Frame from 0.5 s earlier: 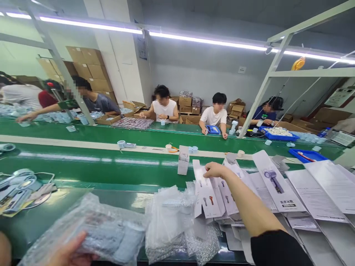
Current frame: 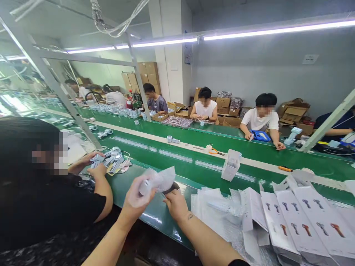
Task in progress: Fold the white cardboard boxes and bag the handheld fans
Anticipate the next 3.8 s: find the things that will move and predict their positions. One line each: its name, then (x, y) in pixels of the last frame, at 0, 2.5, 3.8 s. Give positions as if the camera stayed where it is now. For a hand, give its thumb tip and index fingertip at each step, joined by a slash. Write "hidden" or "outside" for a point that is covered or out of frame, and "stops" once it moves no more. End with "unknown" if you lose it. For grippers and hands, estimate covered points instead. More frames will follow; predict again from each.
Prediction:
white cardboard fan box: (171, 189) (181, 150) (203, 164)
right hand: (163, 201)/(162, 201) (184, 151)/(186, 147) (217, 207)/(218, 201)

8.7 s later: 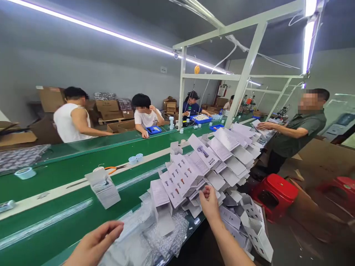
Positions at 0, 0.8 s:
right hand: (200, 192)/(203, 188) (196, 186)/(204, 179)

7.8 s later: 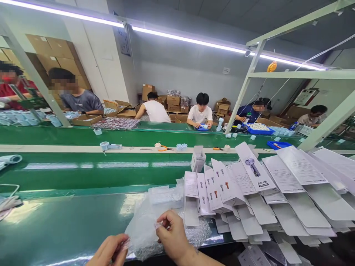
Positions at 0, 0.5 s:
right hand: (159, 229)/(157, 225) (148, 225)/(156, 221)

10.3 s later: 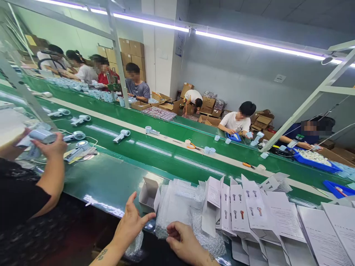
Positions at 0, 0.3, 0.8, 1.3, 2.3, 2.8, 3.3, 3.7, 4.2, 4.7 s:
clear bubble wrap bag: (135, 244) (139, 246) (138, 249) (141, 245) (135, 211) stops
light blue handheld fan: (41, 136) (41, 136) (41, 136) (41, 136) (123, 169) (129, 194) outside outside outside outside
left hand: (152, 209)/(135, 193) (142, 205)/(124, 198) (142, 241)/(140, 228) (134, 240)/(130, 236) (127, 181)/(123, 184) (110, 257)/(135, 219) (121, 231)/(108, 247) outside outside outside/(157, 265)
right hand: (168, 243)/(165, 233) (144, 246)/(150, 229) (138, 246)/(145, 231) (142, 250)/(154, 240) unknown

